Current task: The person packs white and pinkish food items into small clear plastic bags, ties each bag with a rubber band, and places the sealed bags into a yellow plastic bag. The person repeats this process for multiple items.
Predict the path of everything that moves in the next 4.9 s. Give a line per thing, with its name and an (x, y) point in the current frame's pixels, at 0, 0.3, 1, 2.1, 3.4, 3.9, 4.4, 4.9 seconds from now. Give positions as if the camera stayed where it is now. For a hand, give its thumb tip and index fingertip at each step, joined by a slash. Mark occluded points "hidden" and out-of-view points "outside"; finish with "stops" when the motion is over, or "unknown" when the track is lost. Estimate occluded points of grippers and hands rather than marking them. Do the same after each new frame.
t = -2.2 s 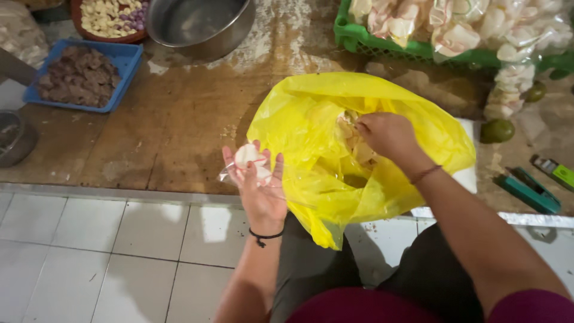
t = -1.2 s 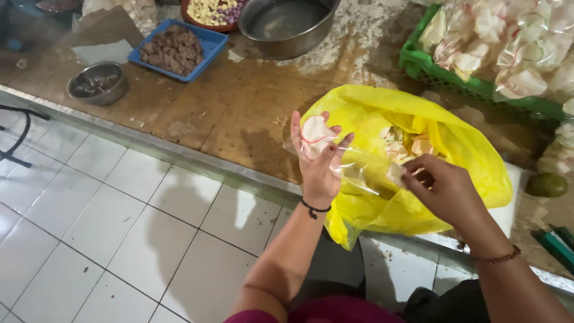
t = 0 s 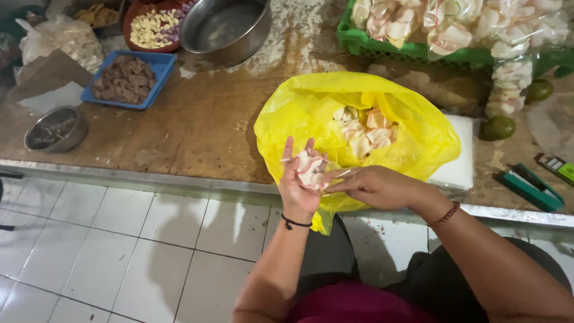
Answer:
small clear plastic bag of crackers: (313, 169) (308, 165) (257, 159) (268, 158) (311, 168) (313, 163) (322, 164) (325, 164)
small pale cracker: (310, 178) (312, 178) (338, 164) stops
curled white cracker: hidden hidden hidden (333, 172) (319, 183) (329, 179) (333, 176) (327, 179)
left hand: (294, 158)/(289, 137) (309, 165)/(295, 140) (259, 155)/(244, 136) (272, 163)/(237, 133) (337, 179)/(349, 169) (298, 166)/(298, 136) (310, 172)/(304, 145) (307, 173)/(308, 171)
right hand: (352, 193)/(326, 189) (348, 194)/(323, 189) (393, 134)/(386, 127) (351, 170)/(348, 166) (342, 183)/(337, 182) (351, 178)/(341, 173) (356, 174)/(354, 174) (352, 186)/(348, 181)

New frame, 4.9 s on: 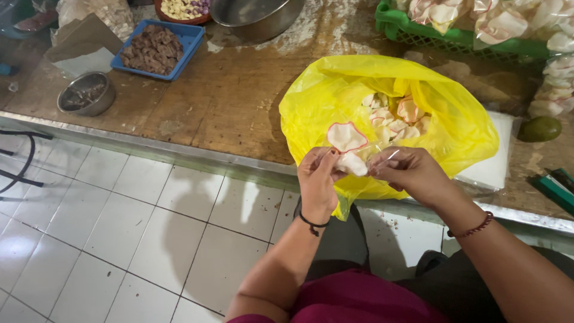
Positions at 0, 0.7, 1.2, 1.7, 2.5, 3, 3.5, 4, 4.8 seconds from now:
small clear plastic bag of crackers: (351, 148) (345, 160) (339, 159) (343, 162) (335, 171) (342, 167) (341, 165) (345, 165) (348, 170)
curled white cracker: (352, 163) (337, 174) (339, 178) (328, 175) (339, 185) (347, 181) (343, 182) (353, 175) (354, 184)
left hand: (332, 155)/(333, 153) (336, 175)/(346, 153) (335, 166)/(341, 146) (348, 170)/(349, 149) (323, 170)/(326, 154) (327, 172)/(330, 162) (324, 173)/(323, 168) (321, 167)/(324, 162) (324, 168)/(331, 165)
right hand: (377, 172)/(372, 167) (365, 181)/(352, 173) (366, 183)/(344, 170) (364, 193)/(348, 184) (361, 192)/(348, 185) (366, 187)/(345, 168) (362, 187)/(348, 172) (371, 174)/(376, 170) (374, 170)/(374, 176)

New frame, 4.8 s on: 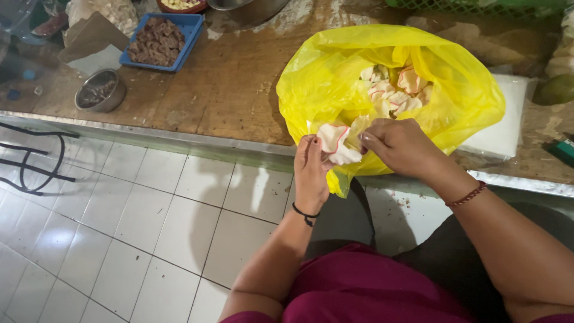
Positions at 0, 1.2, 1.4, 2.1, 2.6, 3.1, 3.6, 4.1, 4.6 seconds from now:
small clear plastic bag of crackers: (339, 142) (334, 141) (333, 142) (336, 141) (334, 141) (309, 142) (304, 139) (292, 137) (294, 125)
curled white cracker: (345, 155) (337, 157) (334, 156) (326, 152) (319, 150) (305, 154) (288, 149) (277, 148) (292, 140)
left hand: (316, 141)/(323, 138) (314, 139)/(314, 141) (315, 141)/(312, 143) (317, 146)/(317, 129) (338, 153)/(332, 136) (316, 146)/(307, 124) (307, 143)/(300, 127) (296, 140)/(288, 126) (291, 123)/(284, 111)
right hand: (364, 139)/(365, 146) (360, 149)/(359, 152) (360, 155)/(355, 159) (355, 163)/(351, 168) (362, 160)/(343, 155) (361, 153)/(340, 145) (351, 159)/(329, 145) (345, 165)/(322, 141) (362, 148)/(342, 144)

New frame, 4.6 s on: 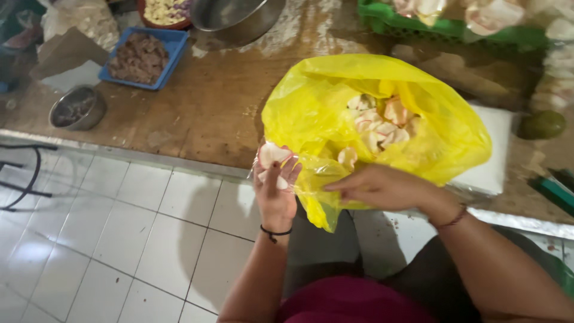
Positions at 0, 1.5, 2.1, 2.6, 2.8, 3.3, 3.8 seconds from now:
small clear plastic bag of crackers: (276, 165) (292, 177) (309, 178) (318, 181) (312, 182) (304, 183) (251, 172)
curled white cracker: (274, 180) (296, 193) (291, 193) (299, 192) (295, 194) (289, 190) (239, 184)
flat white cracker: hidden (342, 188) (329, 195) (322, 194) (313, 196) (301, 194) (252, 185)
left hand: (273, 164)/(266, 149) (283, 175)/(286, 153) (314, 188)/(317, 164) (342, 198)/(346, 184) (329, 192)/(331, 177) (319, 189)/(332, 180) (265, 174)/(267, 163)
right hand: (347, 195)/(326, 188) (371, 207)/(353, 183) (356, 217)/(339, 192) (346, 218)/(332, 205) (349, 217)/(339, 201) (344, 219)/(329, 203) (378, 155)/(371, 144)

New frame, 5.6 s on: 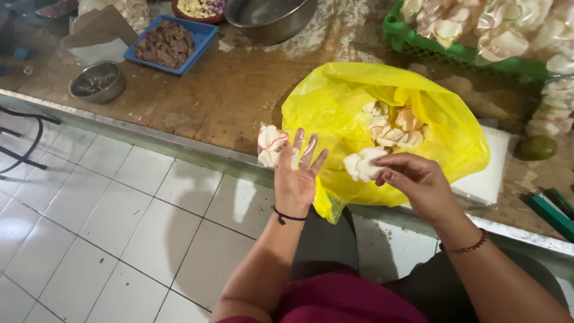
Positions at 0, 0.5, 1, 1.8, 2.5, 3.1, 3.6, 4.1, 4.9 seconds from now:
small clear plastic bag of crackers: (278, 148) (304, 155) (310, 160) (315, 162) (306, 159) (276, 150) (262, 145) (265, 143) (279, 149)
curled white cracker: (267, 159) (287, 165) (288, 170) (291, 170) (284, 164) (259, 159) (247, 153) (249, 151) (260, 159)
flat white cracker: (277, 159) (301, 167) (307, 171) (304, 173) (296, 169) (269, 161) (256, 156) (258, 154) (270, 161)
large ruffled white cracker: (364, 164) (349, 162) (348, 168) (328, 160) (315, 161) (284, 149) (269, 145) (273, 143) (289, 146)
round white cracker with greenish edge: hidden hidden hidden hidden hidden hidden hidden (387, 118) (351, 164)
left hand: (283, 145)/(290, 133) (316, 156)/(319, 138) (330, 166)/(313, 141) (331, 168)/(330, 153) (326, 166)/(331, 158) (291, 155)/(296, 152) (277, 150)/(282, 145) (279, 149)/(284, 143) (295, 149)/(303, 139)
right hand: (388, 174)/(379, 163) (391, 182)/(364, 164) (369, 193)/(365, 174) (359, 205)/(344, 174) (344, 206)/(326, 177) (369, 161)/(365, 161) (392, 135)/(391, 133) (398, 118)/(400, 115) (364, 173)/(363, 167)

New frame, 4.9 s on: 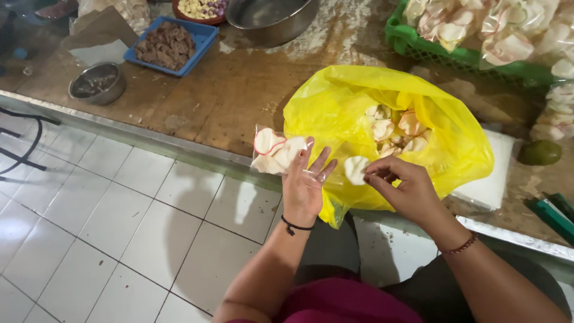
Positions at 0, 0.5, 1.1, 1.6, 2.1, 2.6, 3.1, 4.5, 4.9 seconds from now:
small clear plastic bag of crackers: (283, 153) (299, 160) (292, 156) (296, 157) (296, 156) (294, 156) (303, 160) (318, 167) (308, 163)
curled white cracker: (263, 164) (278, 169) (274, 165) (279, 165) (280, 164) (275, 166) (283, 168) (295, 175) (281, 170)
flat white cracker: (274, 166) (290, 172) (284, 167) (289, 167) (289, 167) (286, 168) (293, 170) (306, 177) (294, 173)
large ruffled white cracker: (292, 151) (311, 158) (303, 152) (306, 153) (307, 152) (306, 154) (314, 156) (329, 163) (316, 161)
round white cracker with greenish edge: (356, 170) (352, 178) (374, 180) (370, 180) (372, 184) (368, 184) (361, 178) (354, 181) (335, 178)
left hand: (299, 154)/(306, 144) (320, 162)/(325, 151) (303, 158)/(309, 153) (302, 159)/(311, 154) (306, 160)/(313, 158) (312, 161)/(320, 153) (318, 162)/(326, 158) (336, 171)/(342, 157) (346, 181)/(338, 160)
right hand: (369, 179)/(368, 173) (370, 186)/(367, 178) (393, 184)/(389, 178) (388, 188)/(382, 182) (387, 192)/(381, 185) (385, 189)/(379, 182) (379, 184)/(375, 178) (370, 188)/(365, 187) (362, 202)/(348, 188)

